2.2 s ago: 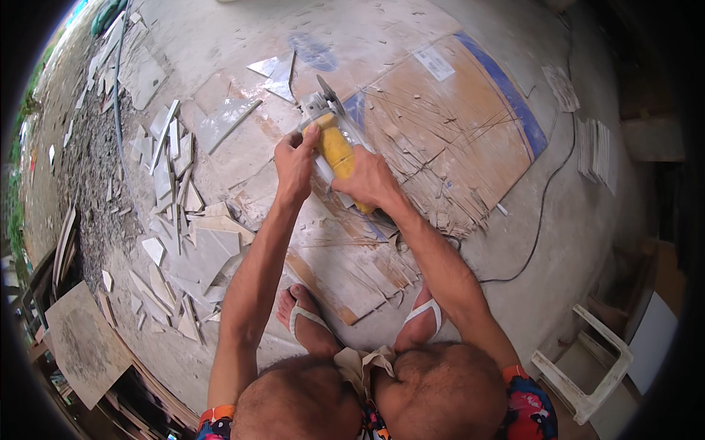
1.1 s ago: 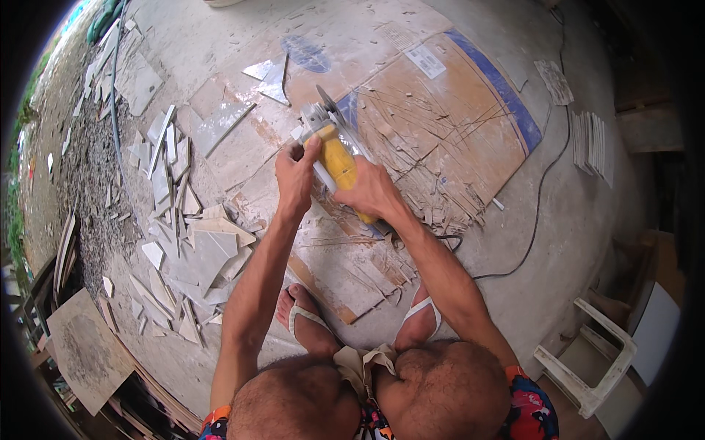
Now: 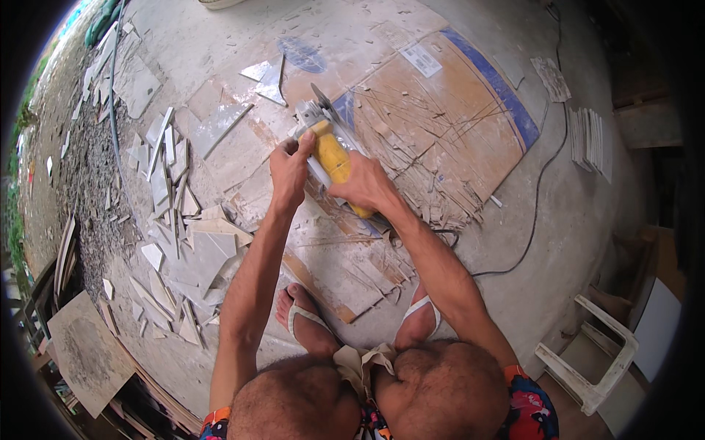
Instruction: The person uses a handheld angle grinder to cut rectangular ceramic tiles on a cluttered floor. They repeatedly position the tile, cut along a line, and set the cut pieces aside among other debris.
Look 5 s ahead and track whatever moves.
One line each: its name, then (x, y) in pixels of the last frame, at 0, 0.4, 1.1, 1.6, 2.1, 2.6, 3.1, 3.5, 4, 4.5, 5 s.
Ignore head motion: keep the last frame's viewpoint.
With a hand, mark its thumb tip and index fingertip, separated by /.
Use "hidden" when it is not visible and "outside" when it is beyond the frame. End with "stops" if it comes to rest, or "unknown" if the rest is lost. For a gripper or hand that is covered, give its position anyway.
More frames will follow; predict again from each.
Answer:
yellow angle grinder: (332, 155) (337, 161) (337, 162) (334, 159) (340, 167) (346, 173) (340, 167) (338, 165) (344, 172) (351, 181) (347, 175)
left hand: (310, 131)/(311, 143) (316, 139)/(315, 148) (315, 139)/(315, 149) (314, 136)/(314, 148) (320, 146)/(320, 154) (325, 155)/(323, 161) (320, 147)/(318, 154) (319, 144)/(316, 153) (324, 152)/(323, 159) (331, 161)/(328, 163) (327, 155)/(324, 161)
right hand: (333, 190)/(352, 167) (339, 197)/(358, 175) (340, 198)/(359, 177) (338, 196)/(356, 174) (344, 203)/(362, 180) (352, 211)/(368, 189) (346, 205)/(363, 183) (343, 201)/(361, 181) (348, 210)/(365, 188) (356, 219)/(372, 195) (351, 213)/(368, 191)

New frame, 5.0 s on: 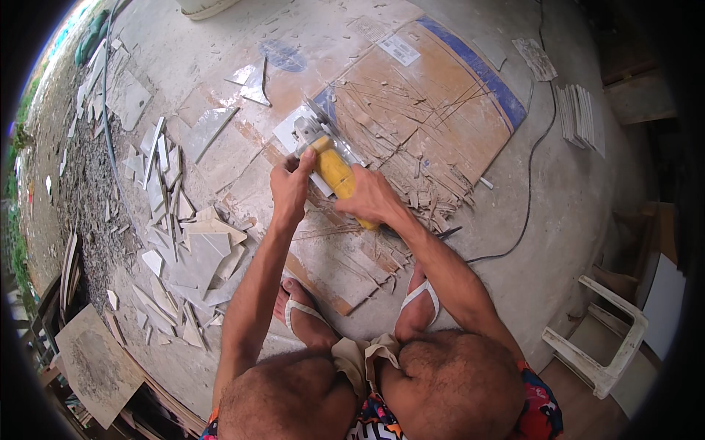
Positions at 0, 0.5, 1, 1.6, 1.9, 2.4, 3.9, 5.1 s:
yellow angle grinder: (333, 167) (332, 167) (341, 179) (339, 175) (338, 174) (345, 183) (345, 184) (350, 189)
left hand: (311, 149)/(310, 156) (311, 149)/(311, 159) (320, 161)/(318, 167) (323, 157)/(319, 167) (321, 155)/(314, 166) (329, 164)/(318, 169) (330, 166)/(324, 170) (335, 171)/(328, 175)
right hand: (340, 204)/(356, 182) (338, 204)/(356, 181) (348, 216)/(364, 192) (346, 212)/(362, 188) (344, 210)/(360, 187) (351, 218)/(367, 196) (353, 220)/(368, 198) (358, 226)/(373, 204)

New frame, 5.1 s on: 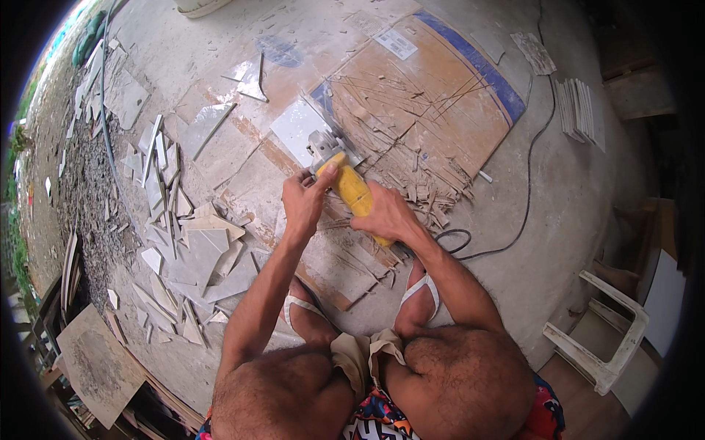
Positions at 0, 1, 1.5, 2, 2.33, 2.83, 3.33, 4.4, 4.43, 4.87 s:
yellow angle grinder: (348, 184) (356, 193) (358, 194) (355, 191) (358, 194) (363, 201) (365, 204) (359, 203) stops
left hand: (332, 165)/(326, 170) (342, 178)/(335, 179) (344, 179)/(335, 180) (339, 173)/(333, 178) (343, 177)/(338, 181) (349, 187)/(321, 183) (351, 189)/(319, 186) (347, 191)/(326, 184) (349, 194)/(326, 184) (344, 189)/(314, 180)
right hand: (356, 221)/(371, 198) (366, 229)/(380, 207) (367, 231)/(380, 209) (363, 227)/(377, 205) (366, 230)/(379, 208) (370, 236)/(385, 215) stops

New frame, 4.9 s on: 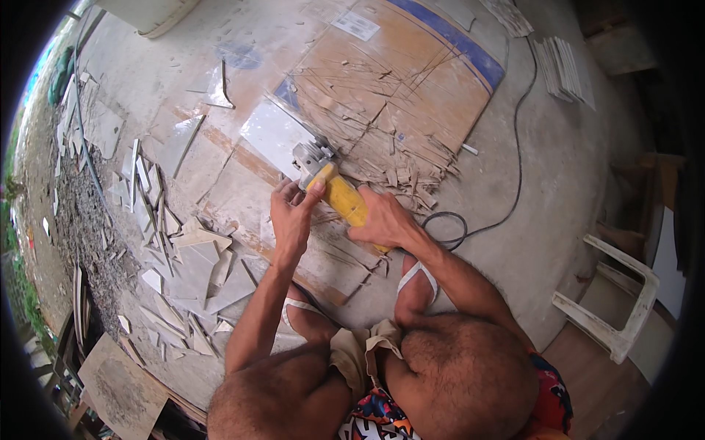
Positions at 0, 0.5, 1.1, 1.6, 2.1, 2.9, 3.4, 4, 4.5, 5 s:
yellow angle grinder: (340, 194) (366, 124) (374, 121) (393, 59) (391, 60) (393, 62) (394, 63) (391, 65) (381, 68) (381, 68)
thin tile offcut strip: hidden (306, 121) (306, 121) (298, 112) (293, 109) (172, 210) (138, 251) stops
left hand: (321, 184)/(293, 178) (300, 172)/(284, 164) (385, 151)/(375, 146) (336, 146)/(337, 126) (332, 134)/(329, 125) (96, 243)/(103, 242) (277, 188)/(280, 182) (317, 213)/(318, 207) (328, 208)/(329, 203) (331, 181)/(333, 174)
right hand: (354, 229)/(368, 205) (369, 171)/(383, 152) (372, 184)/(391, 164) (400, 94)/(419, 73) (404, 91)/(422, 71) (405, 92)/(424, 74) (408, 93)/(424, 73) (411, 114)/(427, 85) (338, 167)/(348, 128) (339, 153)/(343, 122)

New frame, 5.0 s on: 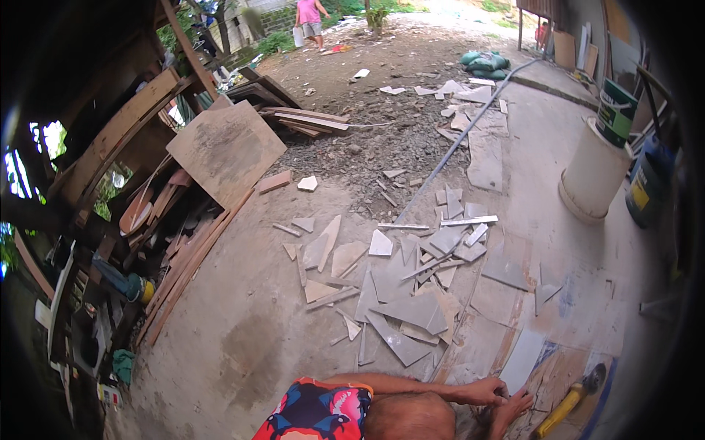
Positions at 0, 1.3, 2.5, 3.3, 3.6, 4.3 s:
white rectangular tile: (522, 361) (517, 361) (491, 387) (498, 386) (534, 409) hidden
left hand: (503, 403)/(502, 400) (490, 391)/(491, 379) (496, 366)/(499, 373) (484, 342)/(483, 357) (485, 361)/(489, 366) (424, 347)/(426, 341)
right hand: (505, 393)/(527, 387) (506, 383)/(523, 385) (486, 389)/(498, 377) (515, 400)/(510, 409) (553, 428)/(546, 422) unknown

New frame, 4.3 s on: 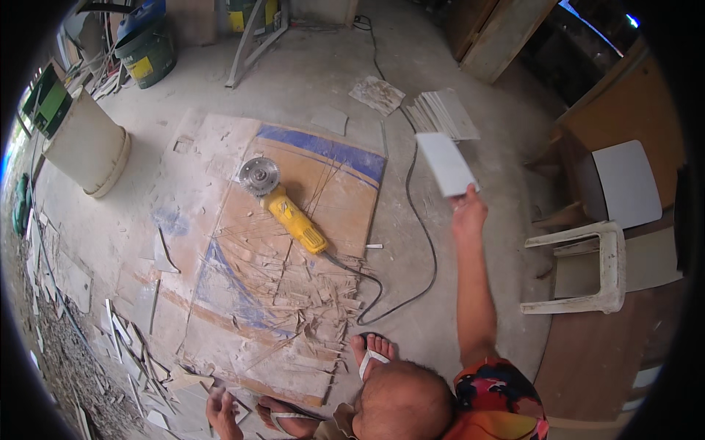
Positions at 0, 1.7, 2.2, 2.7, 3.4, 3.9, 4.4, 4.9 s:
left hand: (228, 397)/(224, 389) (410, 426)/outside (448, 435)/outside (441, 433)/outside (441, 439)/outside (440, 439)/outside outside outside

